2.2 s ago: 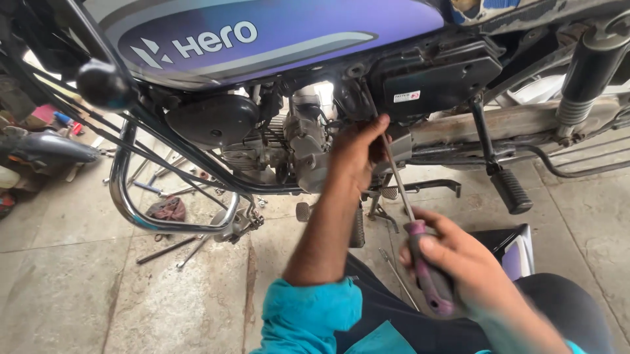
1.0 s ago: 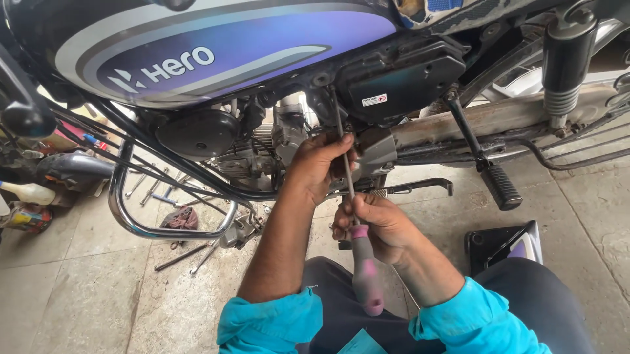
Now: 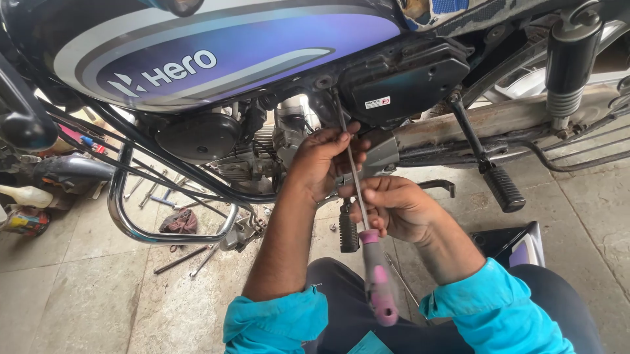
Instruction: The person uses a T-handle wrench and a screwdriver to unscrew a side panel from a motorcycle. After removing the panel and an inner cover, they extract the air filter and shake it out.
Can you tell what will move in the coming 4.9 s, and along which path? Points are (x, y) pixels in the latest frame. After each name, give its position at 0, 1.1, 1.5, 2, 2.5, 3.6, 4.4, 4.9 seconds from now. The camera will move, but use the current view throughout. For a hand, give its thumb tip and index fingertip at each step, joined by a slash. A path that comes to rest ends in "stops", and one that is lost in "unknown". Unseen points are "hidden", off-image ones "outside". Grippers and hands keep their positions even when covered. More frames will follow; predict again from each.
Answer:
long screwdriver with pink and grey handle: (365, 222) (363, 227) (364, 229) (361, 223) (356, 227) (467, 297) (439, 266) (446, 266)
left hand: (349, 131)/(354, 128) (343, 129)/(348, 122) (338, 130)/(346, 118) (336, 111)/(326, 91) (334, 108)/(325, 95) (320, 178)/(316, 168) (320, 180)/(319, 167) (321, 178)/(315, 157)
right hand: (370, 187)/(350, 195) (368, 191)/(347, 194) (366, 190)/(343, 192) (361, 183)/(344, 188) (352, 180)/(343, 188) (440, 265)/(444, 273) (435, 268)/(434, 264) (467, 161)/(477, 159)

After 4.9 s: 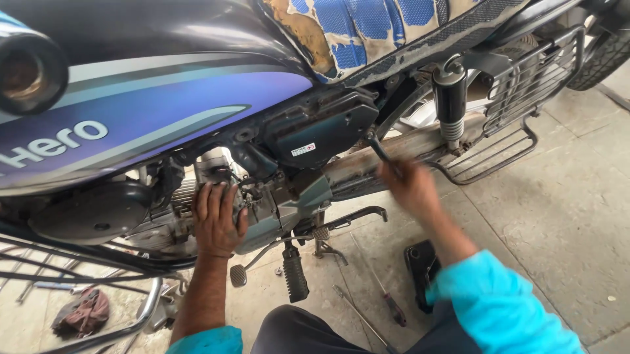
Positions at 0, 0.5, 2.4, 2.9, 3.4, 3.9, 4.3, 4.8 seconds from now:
pleated air filter in dark frame: hidden hidden (310, 113) (306, 118) (327, 159) (370, 254) (386, 249) (362, 215)
left hand: (243, 205)/(235, 185) (241, 201)/(236, 183) (226, 200)/(223, 185) (227, 201)/(224, 188) (227, 201)/(225, 188) (225, 200)/(219, 187) (220, 196)/(212, 182) (218, 194)/(208, 181)
right hand: (379, 174)/(387, 171) (328, 152)/(370, 98) (441, 115)/(498, 56) (281, 152)/(329, 102) (311, 192)/(359, 139) (420, 248)/(394, 248) (393, 249)/(401, 244) (367, 213)/(382, 199)

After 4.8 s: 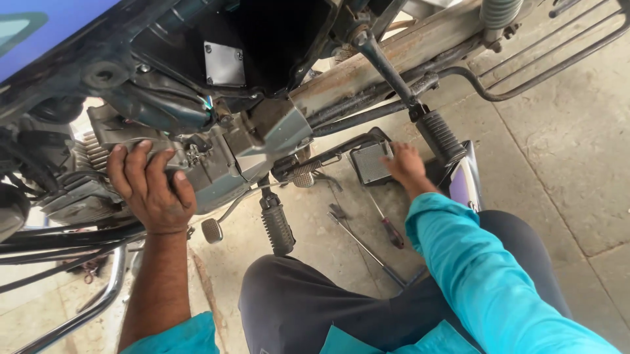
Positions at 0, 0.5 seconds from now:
pleated air filter in dark frame: (373, 161) (375, 145)
left hand: (179, 171)/(169, 153) (166, 164)/(153, 148)
right hand: (378, 160)/(397, 142) (360, 163)/(380, 137)

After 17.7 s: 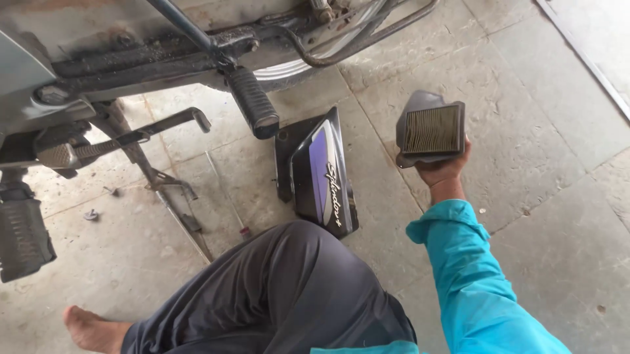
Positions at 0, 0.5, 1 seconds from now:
right hand: (463, 134)/(438, 119) (478, 132)/(450, 112) (124, 228)/(130, 177)

